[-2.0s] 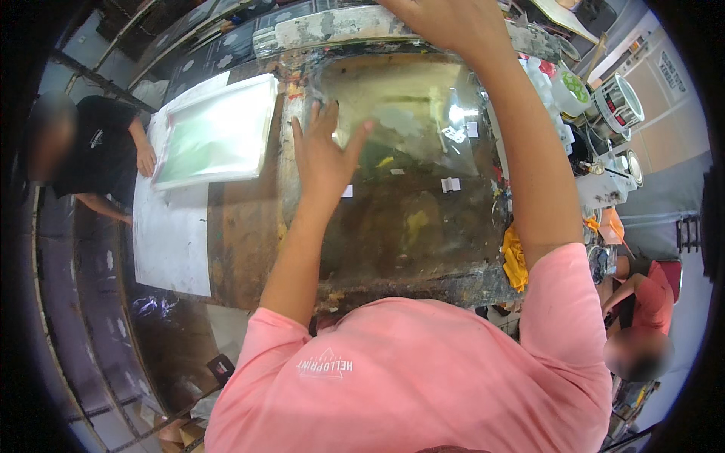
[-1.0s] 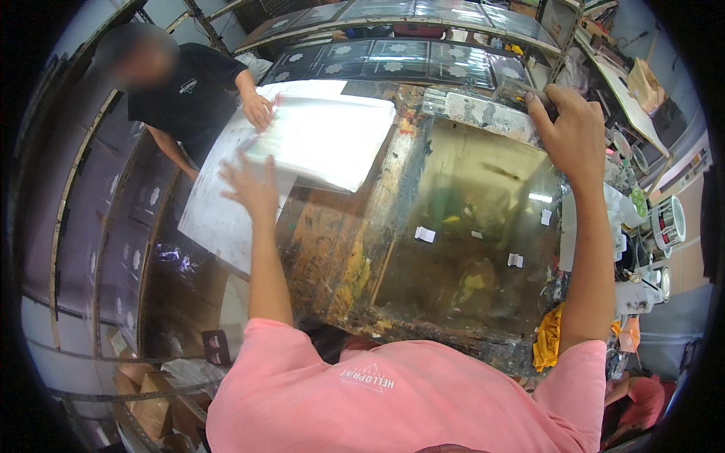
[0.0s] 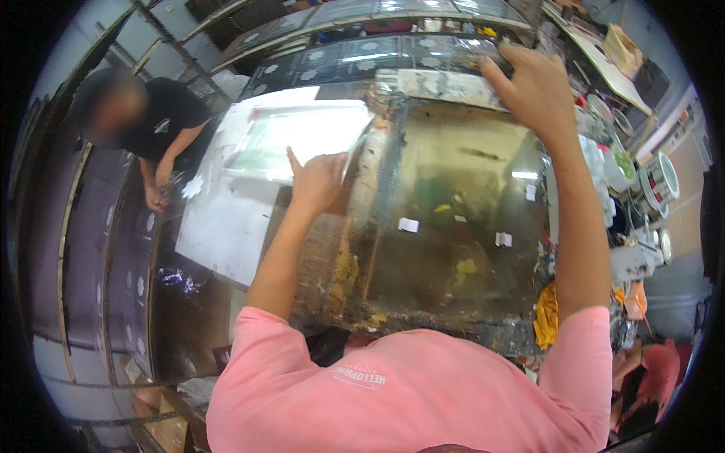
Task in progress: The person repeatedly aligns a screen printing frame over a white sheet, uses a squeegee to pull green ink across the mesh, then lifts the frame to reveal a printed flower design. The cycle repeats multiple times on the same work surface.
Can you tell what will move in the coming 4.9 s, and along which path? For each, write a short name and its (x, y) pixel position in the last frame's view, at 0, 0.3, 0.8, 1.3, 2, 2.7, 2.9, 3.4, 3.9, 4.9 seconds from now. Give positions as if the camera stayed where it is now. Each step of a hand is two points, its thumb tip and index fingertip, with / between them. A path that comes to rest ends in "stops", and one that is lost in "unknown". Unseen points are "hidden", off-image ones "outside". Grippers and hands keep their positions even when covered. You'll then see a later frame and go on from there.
screen printing frame: (476, 91) (478, 87) (483, 94) (479, 95) (471, 164) (467, 171) (468, 170) (465, 168) (481, 147) (480, 101)
wooden squeegee: (487, 61) (487, 60) hidden hidden (471, 192) (465, 148) (465, 126) (466, 196) (482, 149) (484, 69)
clear plastic sheet: (306, 142) (429, 171) (461, 173) (458, 177) hidden hidden hidden hidden (467, 200) (436, 154)
left hand: (342, 156)/(340, 157) (461, 231)/(447, 191) (509, 265)/(501, 210) (507, 265)/(498, 216) (426, 221)/(397, 187) (422, 251)/(392, 205) (422, 247)/(390, 200) (422, 244)/(390, 199) (429, 179)/(378, 140) (364, 161)/(349, 133)
right hand: (484, 62)/(504, 58) (481, 57)/(504, 69) (482, 51)/(505, 64) (482, 51)/(507, 62) (473, 197)/(484, 181) (461, 157)/(471, 150) (461, 129)/(470, 121) (461, 205)/(476, 194) (476, 154)/(494, 143) (481, 72)/(504, 76)

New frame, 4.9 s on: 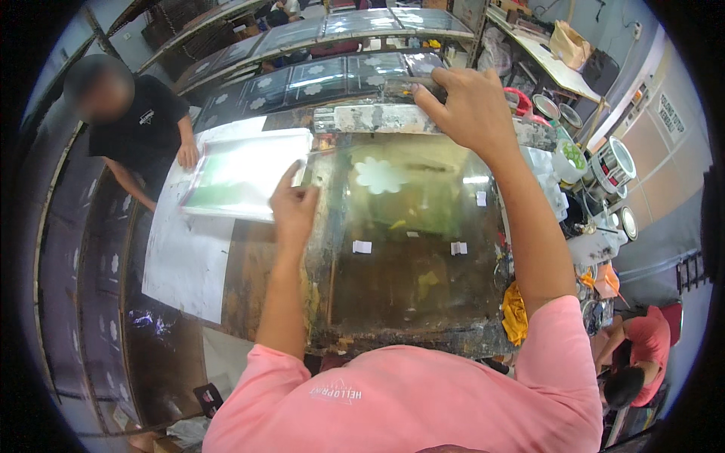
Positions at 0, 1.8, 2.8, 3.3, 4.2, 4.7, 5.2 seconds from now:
screen printing frame: (421, 119) (420, 105) (417, 116) (410, 119) (421, 125) (417, 183) (418, 187)
wooden squeegee: (424, 87) (423, 77) hidden hidden hidden (417, 220) (412, 188)
clear plastic sheet: (381, 177) (137, 251) hidden hidden hidden hidden hidden
clear plastic sheet: (244, 173) (388, 190) (409, 196) (408, 198) (411, 201) hidden hidden
left hand: (314, 189)/(298, 162) (398, 216)/(386, 208) (475, 270)/(461, 219) (412, 206)/(381, 174) (451, 244)/(431, 210) (382, 252)/(347, 218) (379, 272)/(346, 233)
right hand: (420, 91)/(445, 91) (422, 81)/(442, 74) (419, 71)/(441, 77) (418, 90)/(440, 81) (424, 83)/(449, 78) (417, 230)/(428, 222) (408, 198)/(418, 188)

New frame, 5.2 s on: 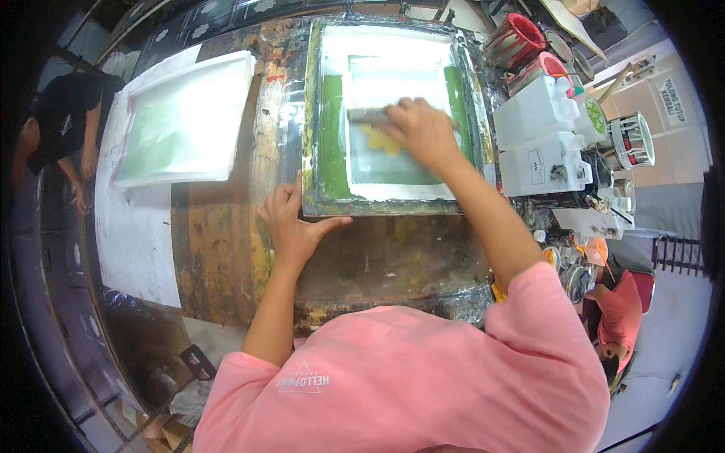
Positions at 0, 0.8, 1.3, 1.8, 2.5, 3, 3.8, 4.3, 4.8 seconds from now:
screen printing frame: (394, 117) (397, 117) (418, 93) (434, 21) (399, 18) (410, 21) (441, 22) (417, 19) (400, 29)
wooden squeegee: (385, 117) (393, 158) (418, 94) (425, 45) outside outside hidden hidden hidden
clear plastic sheet: hidden hidden (400, 171) (399, 133) (170, 154) (70, 292) (70, 292) (70, 292) hidden
clear plastic sheet: hidden hidden hidden hidden hidden (183, 126) (364, 115) (385, 126) (380, 132)
left hand: (348, 223)/(304, 178) (345, 213)/(296, 167) (336, 153)/(266, 109) (355, 186)/(306, 149) (140, 165)/(121, 150) (214, 150)/(200, 126) (409, 205)/(386, 149) (454, 225)/(435, 160) (415, 173)/(385, 135)
right hand: (381, 129)/(394, 116) (387, 169)/(403, 151) (409, 99)/(438, 85) outside outside outside outside outside outside

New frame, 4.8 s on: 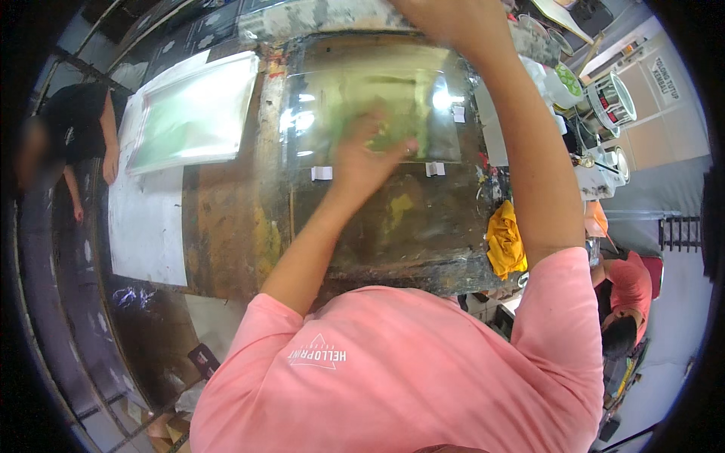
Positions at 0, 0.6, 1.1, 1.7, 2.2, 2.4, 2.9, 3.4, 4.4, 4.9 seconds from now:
screen printing frame: (374, 16) (386, 99) (387, 102) (386, 100) (393, 96) (396, 77) (405, 13) (400, 9) (380, 7) (394, 10)
wooden squeegee: hidden (380, 152) (379, 91) (376, 57) (389, 144) (395, 85) outside outside outside outside
clear plastic sheet: (372, 111) (372, 111) (372, 111) (372, 111) (372, 111) (372, 111) (372, 111) (372, 87) (77, 178) (77, 178)
left hand: (405, 146)/(377, 115) (349, 188)/(302, 147) (347, 198)/(304, 153) (347, 192)/(299, 149) (340, 173)/(300, 138) (326, 120)/(275, 93) (346, 182)/(301, 148) (282, 107)/(263, 89) (230, 135)/(217, 118) (267, 116)/(260, 116)
right hand: outside (382, 159)/(391, 147) (374, 103)/(383, 90) (370, 61)/(382, 54) (384, 148)/(402, 133) (386, 89)/(410, 77) outside outside outside outside

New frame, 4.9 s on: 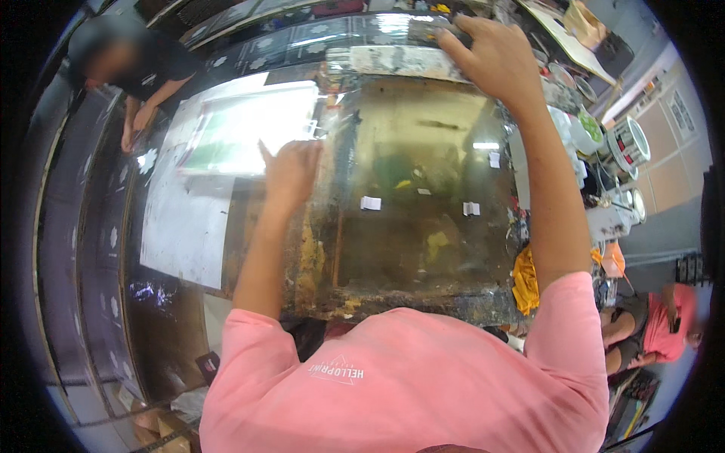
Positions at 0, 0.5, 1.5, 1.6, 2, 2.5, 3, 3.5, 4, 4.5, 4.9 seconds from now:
screen printing frame: (442, 63) (444, 68) (432, 68) (434, 67) (434, 85) (430, 141) (426, 143) (425, 142) (432, 131) (438, 80) (432, 51)
wooden squeegee: (447, 32) hidden hidden hidden hidden (424, 199) (419, 116) (423, 124) (431, 168) (437, 47) (441, 23)
clear plastic sheet: (258, 130) (415, 147) (416, 155) (417, 154) (420, 155) (420, 155) (420, 155) (420, 155) (420, 155) (420, 155) (424, 135)
left hand: (321, 146)/(312, 146) (457, 234)/(455, 177) (463, 245)/(464, 192) (463, 245)/(465, 193) (414, 156)/(385, 129) (387, 223)/(350, 183) (386, 231)/(350, 185) (388, 224)/(348, 181) (384, 184)/(344, 154) (391, 217)/(349, 180) (368, 142)/(347, 118)
right hand: (438, 36)/(460, 28) (437, 30)/(458, 40) (438, 34)/(463, 43) (439, 35)/(463, 42) (438, 59)/(463, 54) (422, 209)/(432, 198) (413, 123)/(424, 114) (416, 132)/(427, 124) (427, 170)/(444, 157) (430, 44)/(458, 50) (434, 23)/(455, 22)

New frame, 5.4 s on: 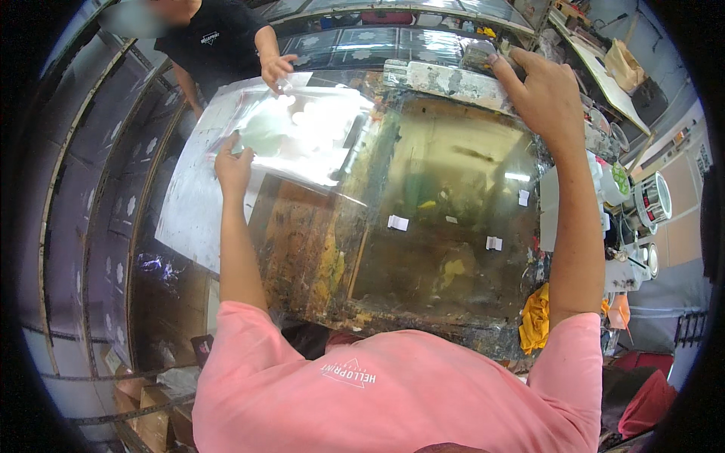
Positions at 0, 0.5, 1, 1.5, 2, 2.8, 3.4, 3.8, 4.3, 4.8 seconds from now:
screen printing frame: (476, 84) (481, 90) (484, 93) (489, 92) (482, 91) (465, 172) (464, 170) (464, 169) (473, 166) (489, 117)
wooden squeegee: (498, 59) (498, 64) (493, 65) hidden hidden (451, 227) (461, 129) (465, 142) (465, 207) (492, 83)
clear plastic sheet: (297, 136) (205, 132) (205, 132) (205, 132) hidden hidden hidden hidden hidden hidden
clear plastic sheet: hidden (287, 131) (437, 168) (461, 177) (455, 177) hidden hidden hidden hidden (474, 180)
left hand: (252, 148)/(239, 131) (314, 182)/(314, 157) (452, 249)/(446, 195) (495, 275)/(492, 217) (495, 274)/(492, 220) (413, 243)/(383, 203) (411, 248)/(383, 196) (412, 244)/(382, 195) (419, 213)/(385, 174) (410, 229)/(377, 187)
right hand: (497, 61)/(518, 68) (498, 66)/(516, 67) (491, 61)/(515, 78) (492, 48)/(514, 69) (494, 56)/(517, 71) (447, 234)/(460, 226) (454, 132)/(463, 129) (456, 147)/(466, 141) (463, 212)/(478, 202) (491, 80)/(516, 93)

